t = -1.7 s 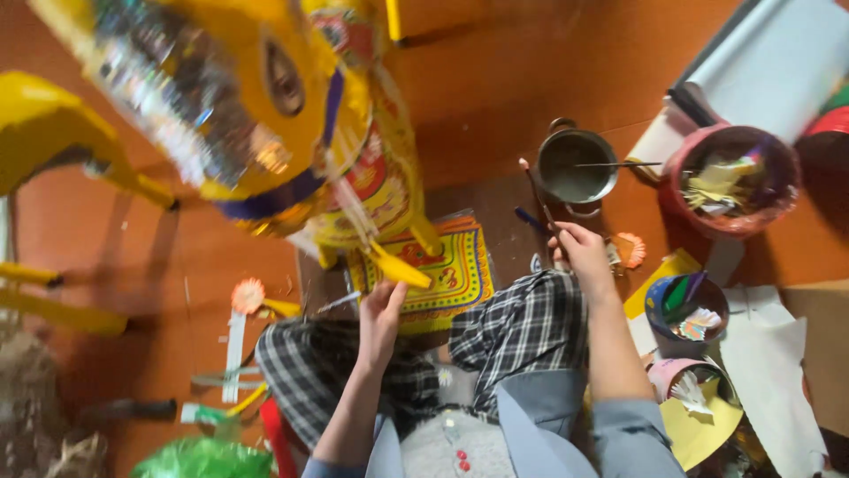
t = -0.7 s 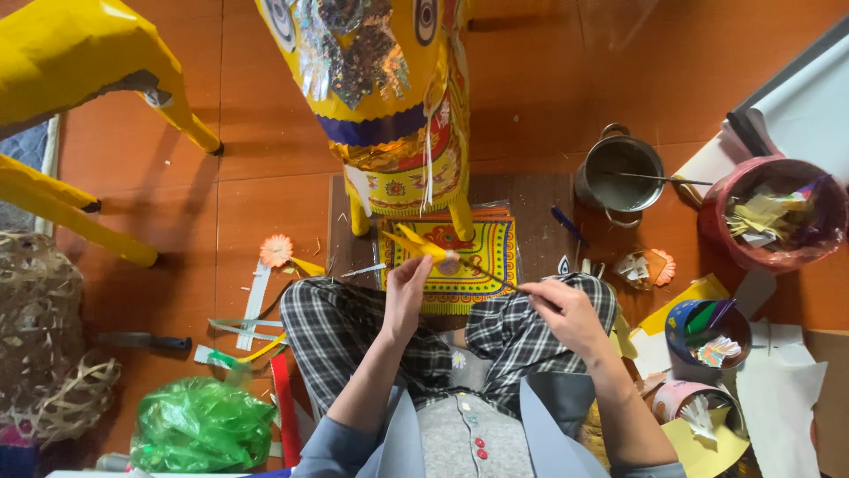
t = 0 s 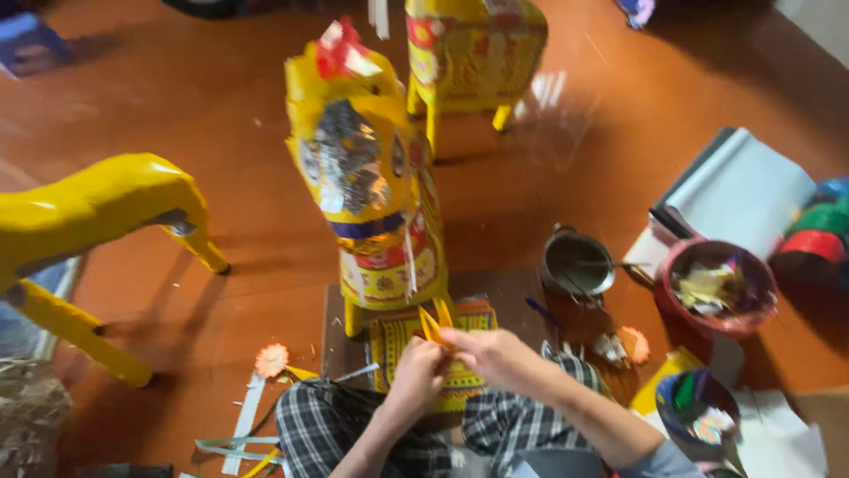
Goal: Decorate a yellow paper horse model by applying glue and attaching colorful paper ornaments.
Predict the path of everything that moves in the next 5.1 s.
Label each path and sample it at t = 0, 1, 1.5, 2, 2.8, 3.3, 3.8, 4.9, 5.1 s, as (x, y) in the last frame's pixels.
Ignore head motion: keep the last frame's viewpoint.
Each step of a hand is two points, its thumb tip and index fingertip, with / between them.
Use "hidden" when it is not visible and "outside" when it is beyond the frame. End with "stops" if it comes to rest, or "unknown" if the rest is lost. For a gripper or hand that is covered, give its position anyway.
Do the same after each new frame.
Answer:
yellow paper horse ear: (430, 327) (207, 17) (263, 7) (265, 28) (276, 73) (261, 45) (269, 47) (282, 53) (283, 49)
yellow paper horse ear: (443, 317) outside (405, 8) (400, 21) (388, 36) (395, 43) (406, 32) (398, 37) (399, 34)
left hand: (448, 364)/(444, 369) (263, 90)/(232, 15) (292, 86)/(299, 23) (298, 123)/(325, 62) (335, 138)/(343, 70) (322, 128)/(327, 57) (334, 122)/(335, 51) (334, 128)/(329, 46) (327, 119)/(323, 34)
right hand: (453, 359)/(437, 338) (395, 54)/(394, 57) (410, 93)/(386, 77) (408, 133)/(374, 71) (406, 136)/(368, 79) (407, 116)/(387, 107) (409, 127)/(379, 84) (374, 132)/(384, 104) (385, 89)/(395, 121)

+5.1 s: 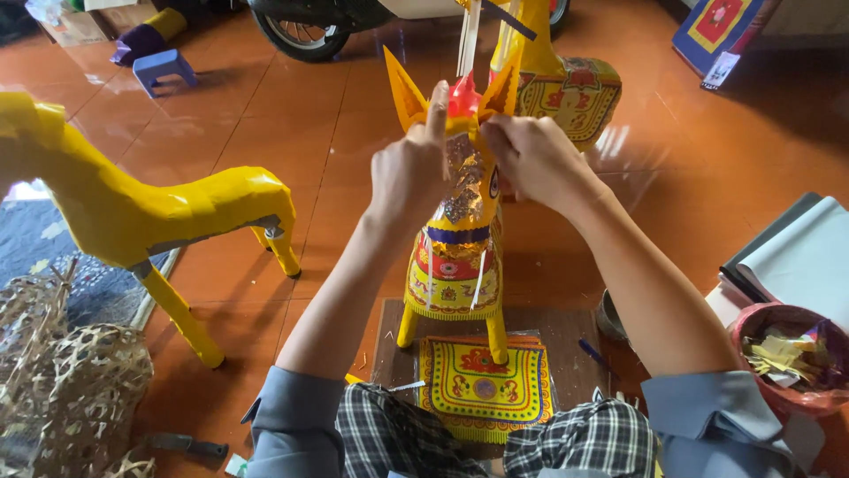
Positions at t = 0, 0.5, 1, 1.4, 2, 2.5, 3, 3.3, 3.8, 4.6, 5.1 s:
thin glue stick applicator: hidden hidden hidden hidden hidden hidden hidden hidden (604, 340) (510, 402) (535, 369)
pale peach paper flower: hidden hidden hidden hidden hidden hidden (525, 421) (473, 417) (488, 394) (473, 372) (473, 371)
left hand: (428, 150)/(438, 84) (414, 138)/(425, 95) (498, 263)/(466, 191) (504, 395)/(515, 368) (486, 444)/(488, 422) (487, 441)/(488, 419) (526, 412)/(517, 412) (464, 401)/(468, 398) (478, 378)/(480, 377) (456, 369)/(466, 361) (454, 367)/(462, 359)
right hand: (485, 129)/(487, 156) (538, 219)/(535, 200) (600, 396)/(596, 389) (582, 392)/(583, 395) outside outside (537, 408)/(525, 414) (641, 349)/(634, 348) (598, 367)/(599, 358) (553, 444)/(540, 431) (561, 418)/(559, 401)

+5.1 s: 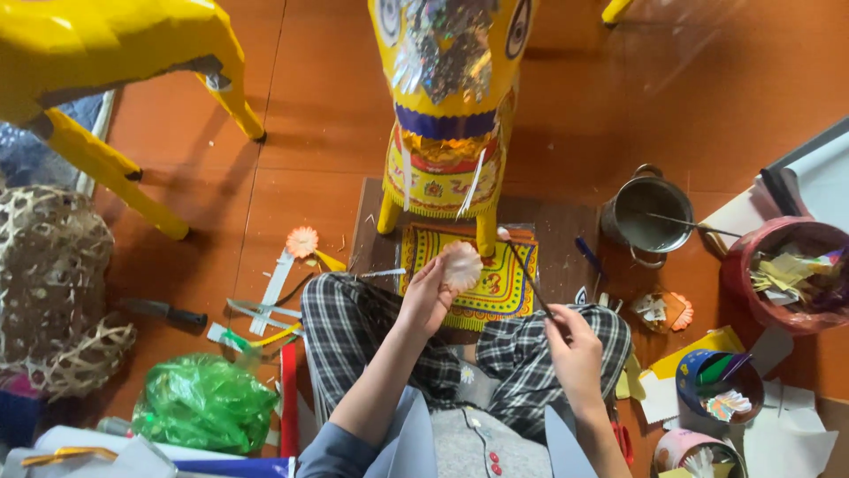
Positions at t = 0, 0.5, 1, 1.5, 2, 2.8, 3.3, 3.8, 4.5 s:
thin glue stick applicator: (528, 276) (503, 300) (598, 259) (663, 283) (663, 283) hidden hidden hidden hidden
pale peach paper flower: (459, 266) (464, 262) (463, 264) (502, 306) (462, 269) outside outside outside outside
left hand: (439, 260)/(449, 251) (444, 256)/(453, 256) (440, 255)/(452, 248) (482, 278)/(507, 278) (471, 296)/(467, 254) outside outside outside outside
right hand: (546, 323)/(547, 307) (528, 341)/(522, 322) (611, 301)/(609, 290) (524, 307)/(506, 283) (469, 282)/(473, 276) outside outside outside outside

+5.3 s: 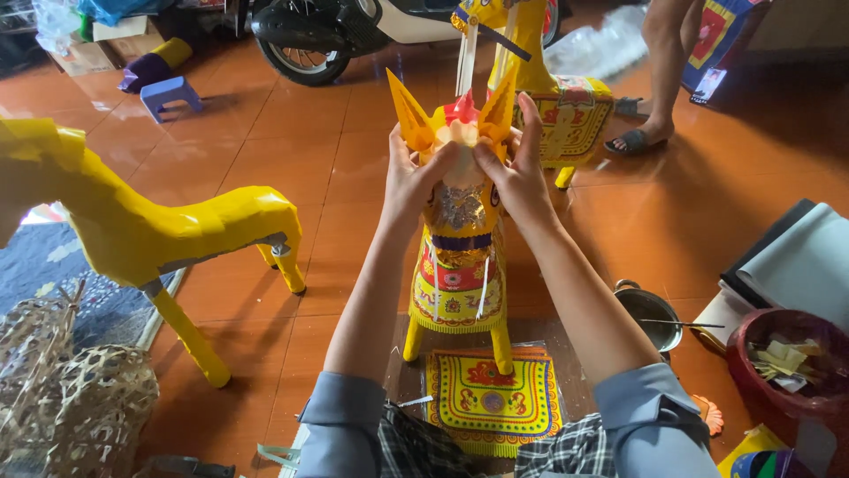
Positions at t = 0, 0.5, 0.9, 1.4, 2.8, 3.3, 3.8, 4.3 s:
left hand: (459, 145)/(414, 116) (446, 150)/(402, 117) (461, 172)/(408, 121) (459, 176)/(416, 130) (406, 194)/(442, 158) (404, 205)/(436, 175) (426, 386)/(428, 394) (496, 404)/(519, 410)
right hand: (478, 141)/(525, 90) (495, 147)/(527, 102) (500, 179)/(482, 169) (465, 164)/(449, 148) (512, 170)/(477, 142) (513, 187)/(485, 166) (542, 328)/(542, 337) (458, 404)/(447, 392)

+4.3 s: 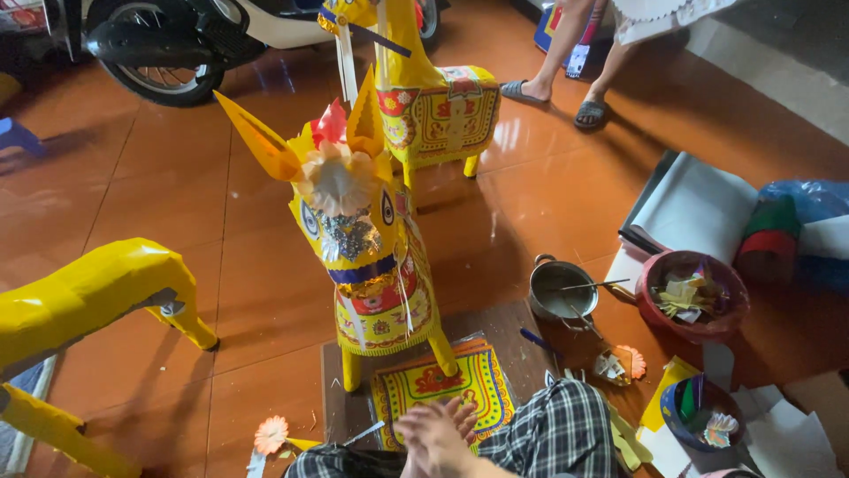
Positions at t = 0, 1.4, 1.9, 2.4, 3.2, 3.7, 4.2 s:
decorated yellow paper horse: (371, 263) (380, 268) (381, 266) (388, 257) (489, 146) (491, 140) (495, 138)
left hand: (444, 418)/(467, 416) (372, 391)/(359, 383) (366, 386)/(358, 386) (375, 374)/(341, 370) (415, 397)/(414, 405) unknown
right hand: (403, 435)/(390, 424) (450, 356)/(440, 328) (444, 358)/(432, 326) (434, 347)/(435, 340) (464, 232)/(469, 235) (455, 219)/(465, 224) (463, 330)/(464, 317)

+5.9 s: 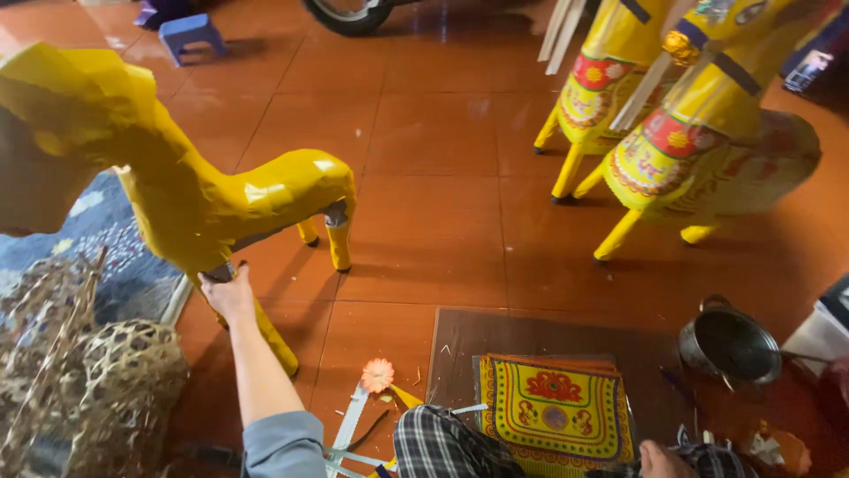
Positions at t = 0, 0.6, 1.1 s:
plain yellow paper horse: (219, 206) (396, 180) (402, 180)
left hand: (244, 260)/(195, 272) (399, 245)/(391, 245) (405, 392)/(397, 370)
right hand: (638, 448)/(639, 453) (637, 446)/(640, 457) (622, 434)/(624, 444)

